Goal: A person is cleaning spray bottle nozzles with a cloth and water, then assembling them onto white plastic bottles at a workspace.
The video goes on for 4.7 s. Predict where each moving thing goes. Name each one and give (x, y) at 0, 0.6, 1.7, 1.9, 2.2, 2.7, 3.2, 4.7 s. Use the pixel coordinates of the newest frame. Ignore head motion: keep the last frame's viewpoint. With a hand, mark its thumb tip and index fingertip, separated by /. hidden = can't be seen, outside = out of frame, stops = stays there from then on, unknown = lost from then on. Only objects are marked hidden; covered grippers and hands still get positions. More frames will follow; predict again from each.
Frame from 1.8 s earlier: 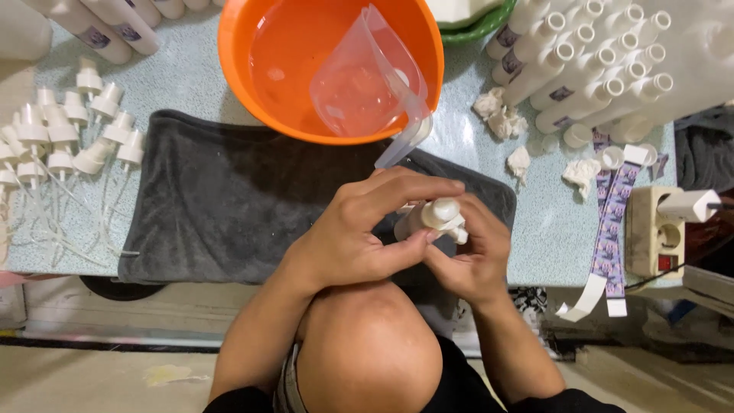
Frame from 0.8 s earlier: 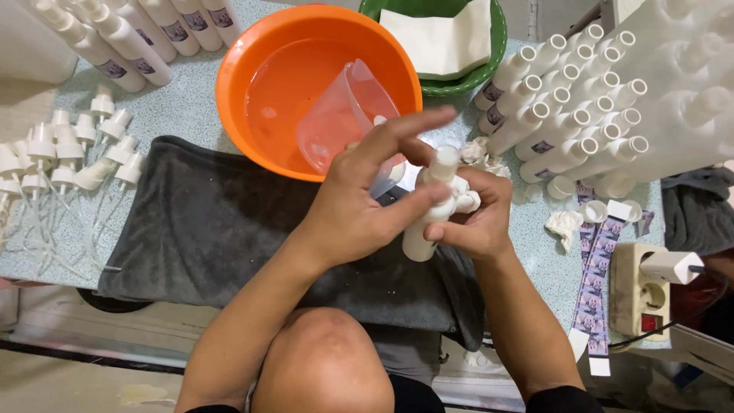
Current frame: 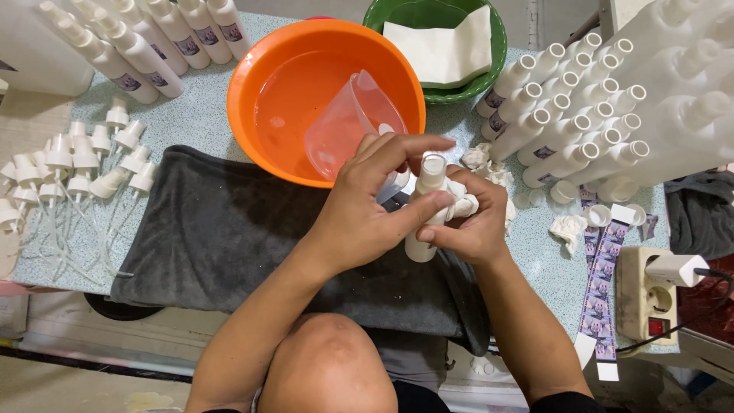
white spray bottle with nozzle: (427, 204) (430, 201) (425, 200) (424, 200) (426, 203) (458, 220) (453, 230) (390, 176)
white wiping tissue: (461, 203) (465, 197) (462, 203) (461, 203) (462, 204) (443, 187) (436, 212) (425, 157)
left hand: (447, 197)/(451, 149) (432, 191)/(447, 158) (453, 207)/(413, 192) (450, 204)/(419, 191) (452, 208)/(423, 190) (441, 203)/(454, 198) (462, 272)/(463, 207) (421, 189)/(403, 133)
right hand: (419, 233)/(429, 201) (424, 225)/(438, 196) (410, 229)/(430, 200) (412, 233)/(430, 202) (419, 238)/(431, 207) (476, 241)/(451, 213) (469, 269)/(439, 220) (408, 232)/(412, 217)

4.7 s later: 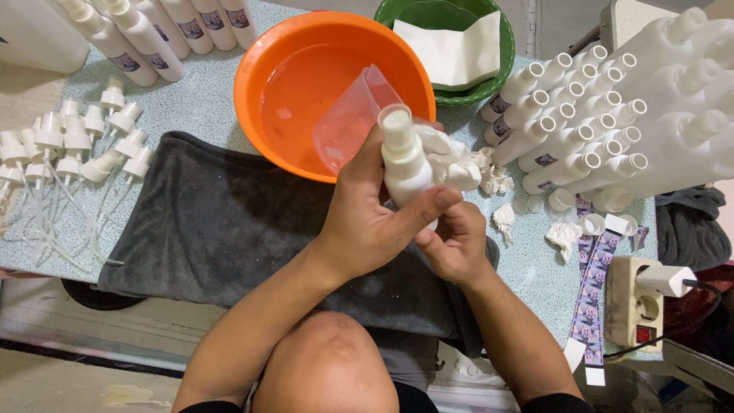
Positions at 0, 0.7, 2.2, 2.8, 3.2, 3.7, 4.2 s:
white spray bottle with nozzle: (408, 176) (447, 159) (451, 166) (402, 190) (403, 184) (411, 187) (410, 204)
white wiping tissue: (452, 158) (392, 120) (430, 218) (471, 211) (469, 195) (468, 191) (474, 213)
left hand: (448, 191)/(430, 133) (351, 150)/(353, 143) (436, 188)/(435, 154) (435, 217)/(437, 196) (436, 200)/(432, 182) (436, 204)/(441, 184) (456, 225)/(442, 212)
right hand: (421, 233)/(421, 218) (443, 216)/(420, 198) (439, 242)/(446, 248) (420, 252)/(441, 193) (405, 243)/(419, 213) (413, 241)/(431, 232) (414, 235)/(432, 219)

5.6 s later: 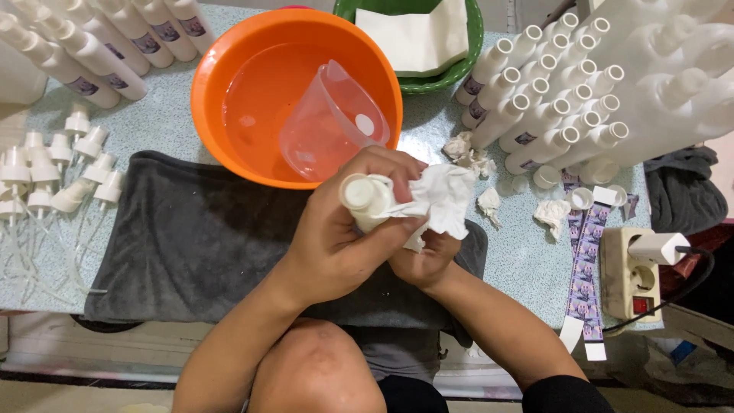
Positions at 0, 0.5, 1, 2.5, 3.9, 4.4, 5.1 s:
white spray bottle with nozzle: (369, 202) (355, 202) (353, 193) (374, 192) (382, 198) (356, 192) (372, 191)
white wiping tissue: (436, 200) (439, 196) (434, 191) (434, 198) (436, 211) (421, 202) (418, 204)
left hand: (417, 216)/(404, 199) (416, 212)/(404, 194) (406, 204)/(399, 183) (408, 213)/(405, 186) (414, 229)/(411, 203) (383, 216)/(382, 196) (388, 214)/(390, 189)
right hand: (416, 210)/(430, 199) (433, 227)/(445, 217) (429, 229)/(442, 216) (387, 225)/(408, 194) (409, 235)/(417, 202) (411, 254)/(411, 207) (430, 258)/(417, 234)

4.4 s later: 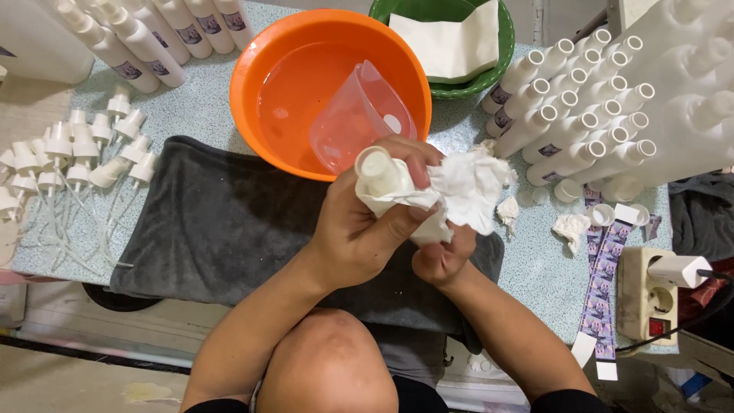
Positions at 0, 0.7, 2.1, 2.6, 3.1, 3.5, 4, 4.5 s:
white spray bottle with nozzle: (388, 184) (403, 184) (400, 185) (398, 183) (398, 179) (405, 183) (417, 180) (424, 189)
left hand: (423, 202)/(422, 184) (428, 200)/(429, 179) (434, 199)/(428, 180) (432, 200)/(427, 183) (433, 196)/(432, 179) (435, 199)/(437, 184) (441, 199)/(444, 176) (450, 202)/(451, 183)
right hand: (432, 251)/(435, 206) (451, 257)/(437, 234) (449, 252)/(438, 235) (396, 236)/(428, 195) (434, 243)/(438, 227) (434, 250)/(433, 231) (416, 240)/(430, 215) (464, 241)/(451, 177)

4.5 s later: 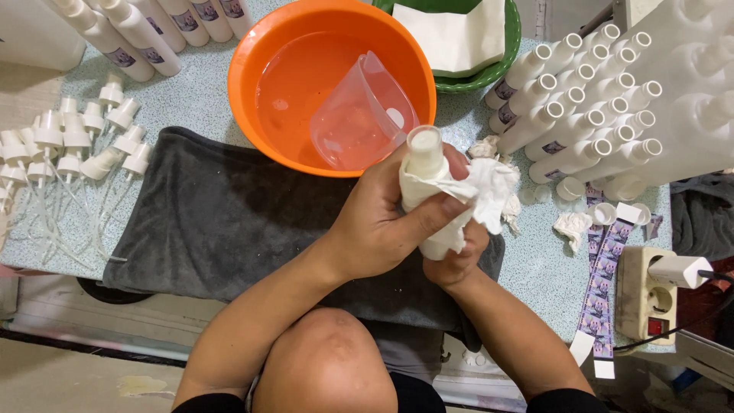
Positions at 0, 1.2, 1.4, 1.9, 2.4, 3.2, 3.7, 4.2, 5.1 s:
white spray bottle with nozzle: (429, 184) (389, 171) (396, 175) (415, 181) (404, 182) (413, 183) (456, 180) (395, 170) (454, 194)
white wiping tissue: (479, 193) (460, 187) (467, 184) (475, 199) (471, 191) (472, 196) (482, 196) (464, 187) (486, 199)
left hand: (460, 198)/(460, 178) (427, 182)/(424, 169) (436, 189)/(433, 171) (452, 200)/(448, 180) (446, 194)/(437, 175) (447, 195)/(442, 178) (470, 220)/(469, 160) (439, 190)/(436, 164) (469, 245)/(470, 172)
right hand: (467, 237)/(454, 172) (405, 240)/(445, 188) (419, 199)/(443, 171) (449, 238)/(444, 192) (429, 233)/(449, 194) (454, 243)/(447, 198) (476, 214)/(460, 190) (415, 218)/(454, 182) (472, 229)/(468, 187)

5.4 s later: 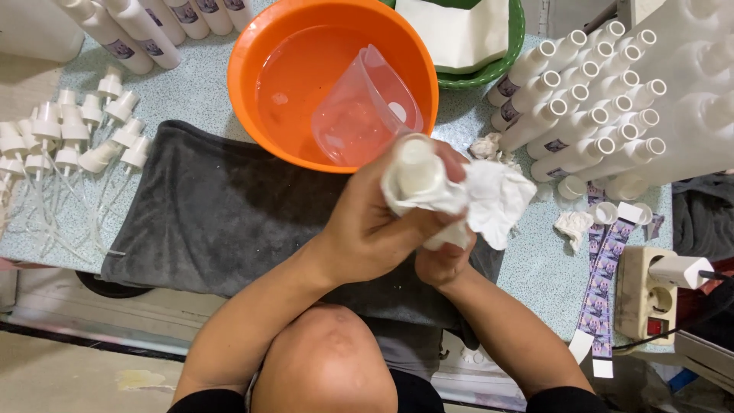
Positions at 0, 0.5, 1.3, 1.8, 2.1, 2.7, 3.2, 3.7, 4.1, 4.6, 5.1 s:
white spray bottle with nozzle: (420, 184) (475, 192) (458, 200) (459, 189) (407, 191) (478, 214) (405, 185) (439, 171) (467, 181) (392, 161) (445, 185)
white wiping tissue: (487, 200) (490, 223) (493, 214) (497, 204) (485, 198) (473, 232) (481, 189) (482, 190) (485, 211) (456, 173) (481, 201)
left hand: (453, 208)/(453, 175) (487, 244)/(473, 198) (481, 246)/(480, 195) (486, 242)/(474, 186) (460, 220)/(455, 182) (475, 247)/(487, 195) (452, 213)/(449, 173) (456, 212)/(458, 158) (483, 237)/(473, 187) (434, 177)/(430, 157) (476, 227)/(471, 175)
right hand: (475, 235)/(467, 195) (492, 219)/(465, 165) (437, 234)/(455, 188) (454, 224)/(460, 192) (453, 231)/(455, 200) (444, 217)/(439, 176) (436, 219)/(446, 178) (433, 234)/(440, 203) (451, 217)/(465, 189) (397, 228)/(435, 205) (478, 228)/(465, 186)

